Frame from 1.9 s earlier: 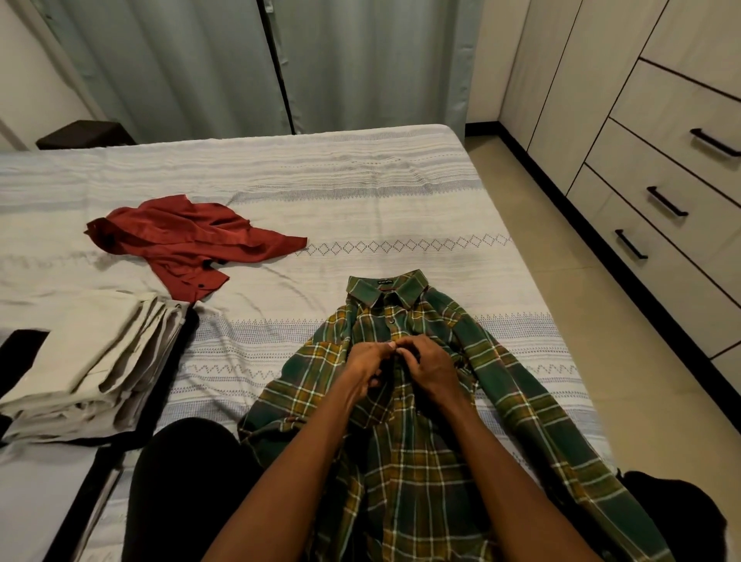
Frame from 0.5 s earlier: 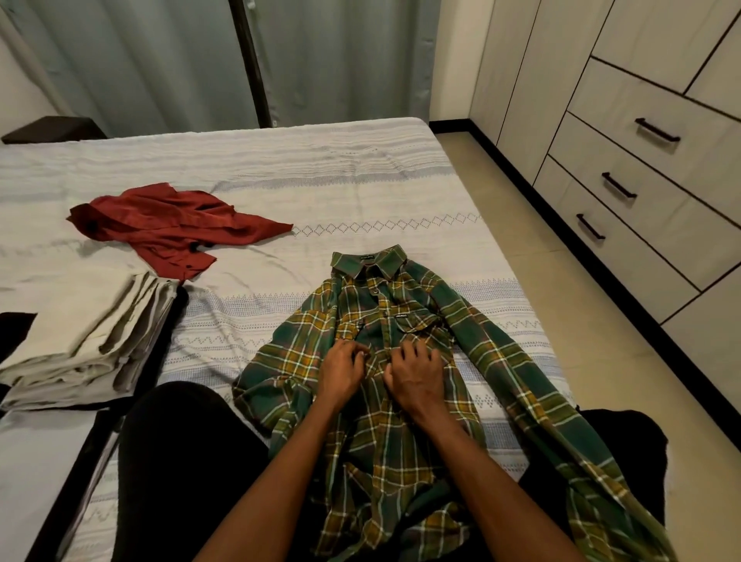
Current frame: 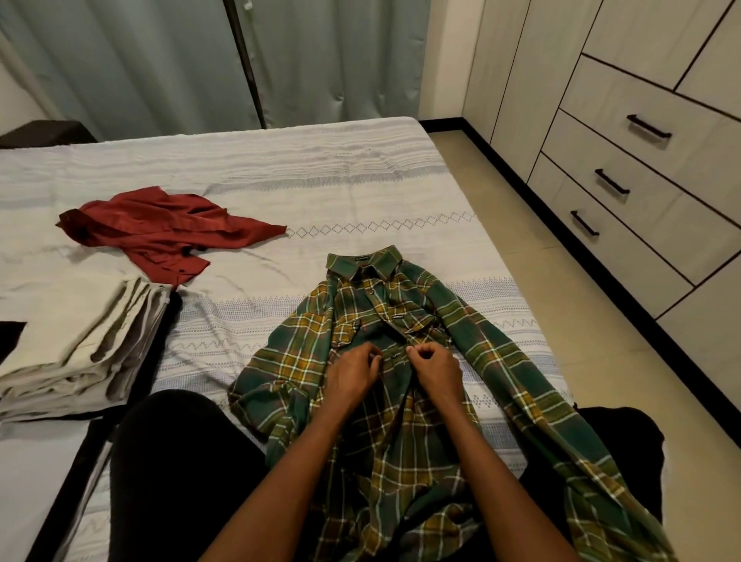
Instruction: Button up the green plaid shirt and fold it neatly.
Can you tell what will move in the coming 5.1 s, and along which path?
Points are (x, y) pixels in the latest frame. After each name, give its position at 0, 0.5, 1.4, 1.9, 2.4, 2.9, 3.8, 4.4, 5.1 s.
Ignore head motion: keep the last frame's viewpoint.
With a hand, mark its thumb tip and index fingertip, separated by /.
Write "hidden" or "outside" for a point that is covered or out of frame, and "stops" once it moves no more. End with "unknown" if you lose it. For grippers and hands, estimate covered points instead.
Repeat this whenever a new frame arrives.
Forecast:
green plaid shirt: (391, 408) (401, 405) (393, 404) (392, 403) (393, 403) (392, 403) (386, 393) (383, 380) (380, 214)
left hand: (380, 354)/(378, 351) (398, 355)/(391, 350) (384, 351)/(389, 354) (383, 349)/(387, 358) (394, 346)/(395, 351) (393, 352)/(387, 352) (365, 326)/(363, 344) (327, 292)/(315, 296) (257, 6)/(241, 14)
right hand: (410, 348)/(412, 355) (414, 350)/(417, 351) (396, 349)/(390, 348) (392, 357)/(389, 350) (398, 356)/(397, 352) (393, 360)/(396, 358) (392, 336)/(384, 331) (430, 278)/(434, 280) outside

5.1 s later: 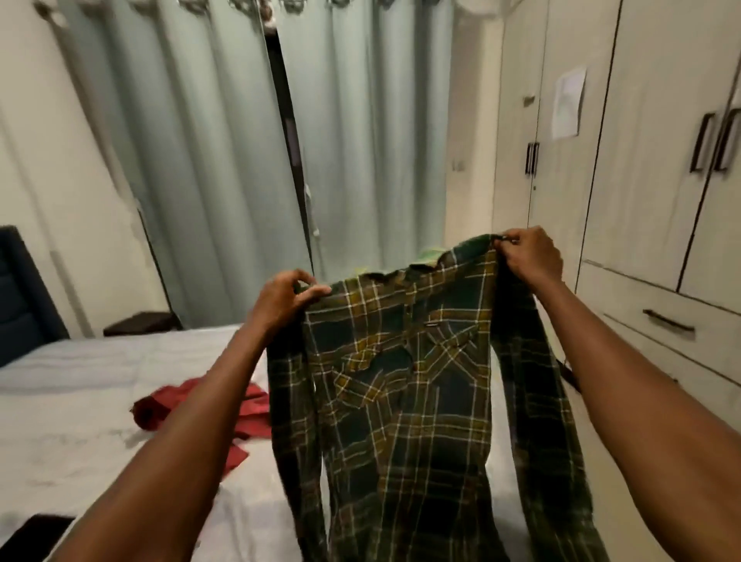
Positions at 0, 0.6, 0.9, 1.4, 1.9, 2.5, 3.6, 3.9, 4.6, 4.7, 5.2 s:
green plaid shirt: (411, 429) (401, 320) (376, 370) (398, 428) (397, 462) (394, 468) stops
left hand: (326, 287)/(315, 290) (210, 142)/(210, 135) (279, 181)/(185, 144) (355, 306)/(306, 282) (368, 375)/(337, 362) (365, 403)/(354, 391) (386, 468)/(387, 462) (396, 468)/(391, 471) (395, 462)/(400, 470) stops
right hand: (498, 242)/(494, 239) (537, 86)/(552, 53) (444, 160)/(529, 91) (431, 284)/(470, 255) (413, 377)/(431, 350) (402, 403)/(410, 396) (410, 465)/(411, 467) (407, 465)/(410, 467) (404, 461)/(404, 463) (404, 461)/(401, 463) (401, 469)/(396, 467)

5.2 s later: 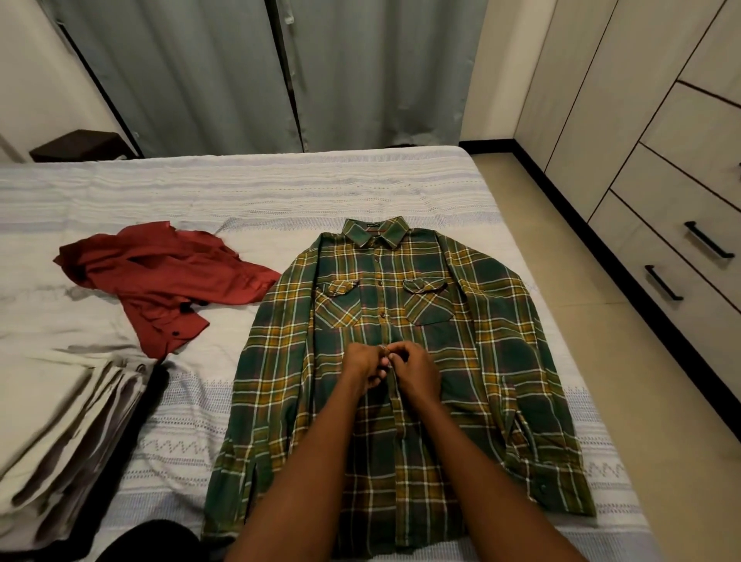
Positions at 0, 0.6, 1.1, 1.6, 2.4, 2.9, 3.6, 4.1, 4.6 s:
left hand: (383, 351)/(388, 360) (384, 353)/(387, 360) (380, 374)/(382, 378) (394, 400)/(390, 392) (391, 393)/(393, 400) (390, 388)/(387, 408) (386, 393)/(385, 403) (375, 426)/(376, 430) (394, 442)/(393, 454)
right hand: (392, 354)/(387, 351) (397, 349)/(391, 348) (396, 372)/(402, 374) (418, 396)/(422, 395) (403, 394)/(398, 397) (396, 400)/(393, 391) (403, 404)/(401, 397) (401, 454)/(411, 451) (411, 448)/(416, 445)

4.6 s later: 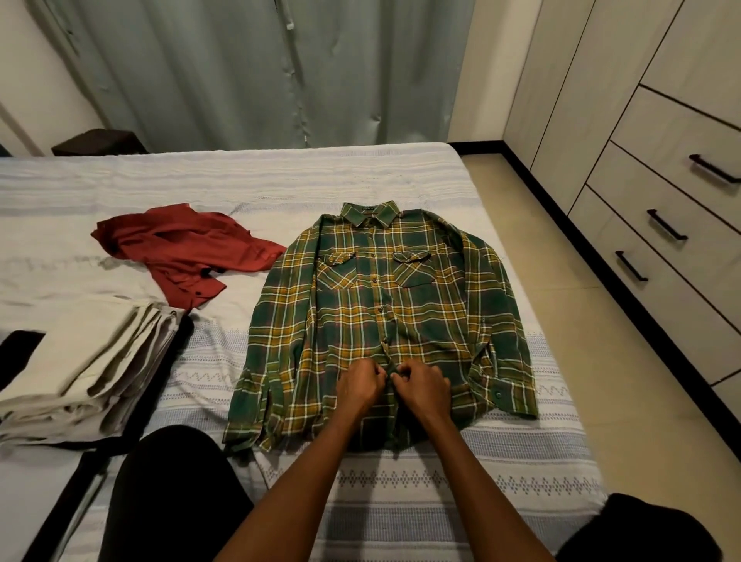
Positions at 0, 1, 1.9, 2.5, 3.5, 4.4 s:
green plaid shirt: (381, 311) (381, 310) (381, 312) (379, 312) (381, 291) (386, 251)
left hand: (382, 371)/(381, 381) (378, 374)/(380, 382) (367, 356)/(368, 358) (336, 255)/(330, 244) (298, 182)/(292, 188) outside
right hand: (395, 372)/(399, 371) (390, 375)/(385, 372) (406, 364)/(398, 351) (401, 253)/(407, 238) (443, 180)/(446, 181) outside

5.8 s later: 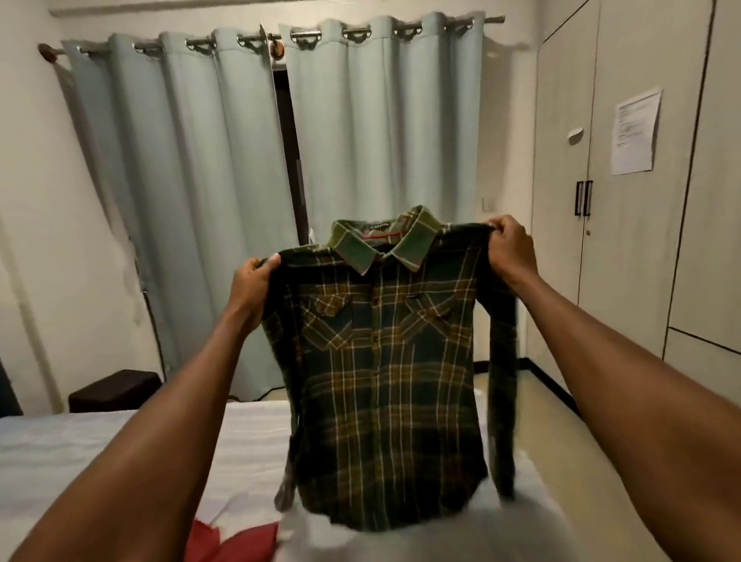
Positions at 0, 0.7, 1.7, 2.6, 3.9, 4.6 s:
green plaid shirt: (380, 377) outside outside outside outside outside
left hand: (278, 257)/(281, 270) outside outside outside outside outside
right hand: (499, 231)/(484, 226) outside/(598, 546) unknown

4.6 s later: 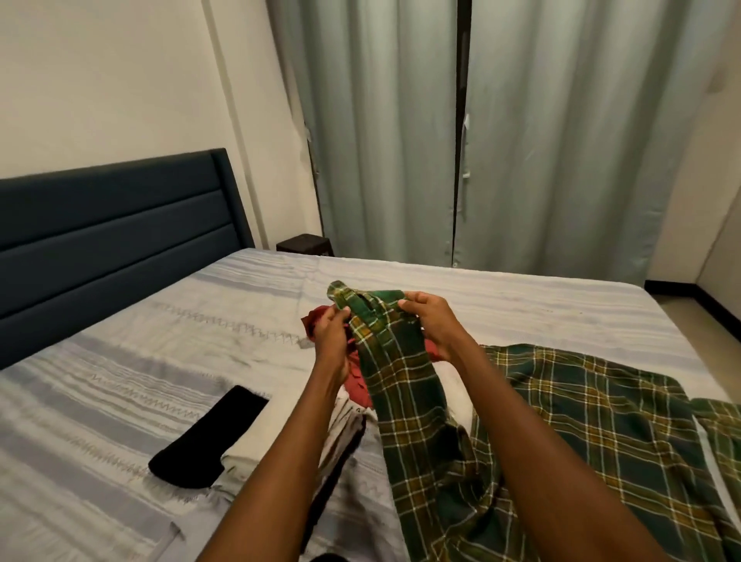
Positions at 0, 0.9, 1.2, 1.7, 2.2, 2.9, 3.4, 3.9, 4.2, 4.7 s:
green plaid shirt: (591, 458) (518, 448) (552, 481) (613, 515) (613, 515) (662, 518) (661, 513) (685, 528) (679, 522) (636, 511)
left hand: (348, 311)/(355, 306) (220, 428)/(208, 419) (286, 419)/(301, 401) (493, 519)/(495, 505) outside outside outside outside outside outside
right hand: (400, 302)/(395, 302) (284, 396)/(278, 385) (341, 409)/(330, 397) (588, 527)/(576, 510) outside outside outside outside outside outside

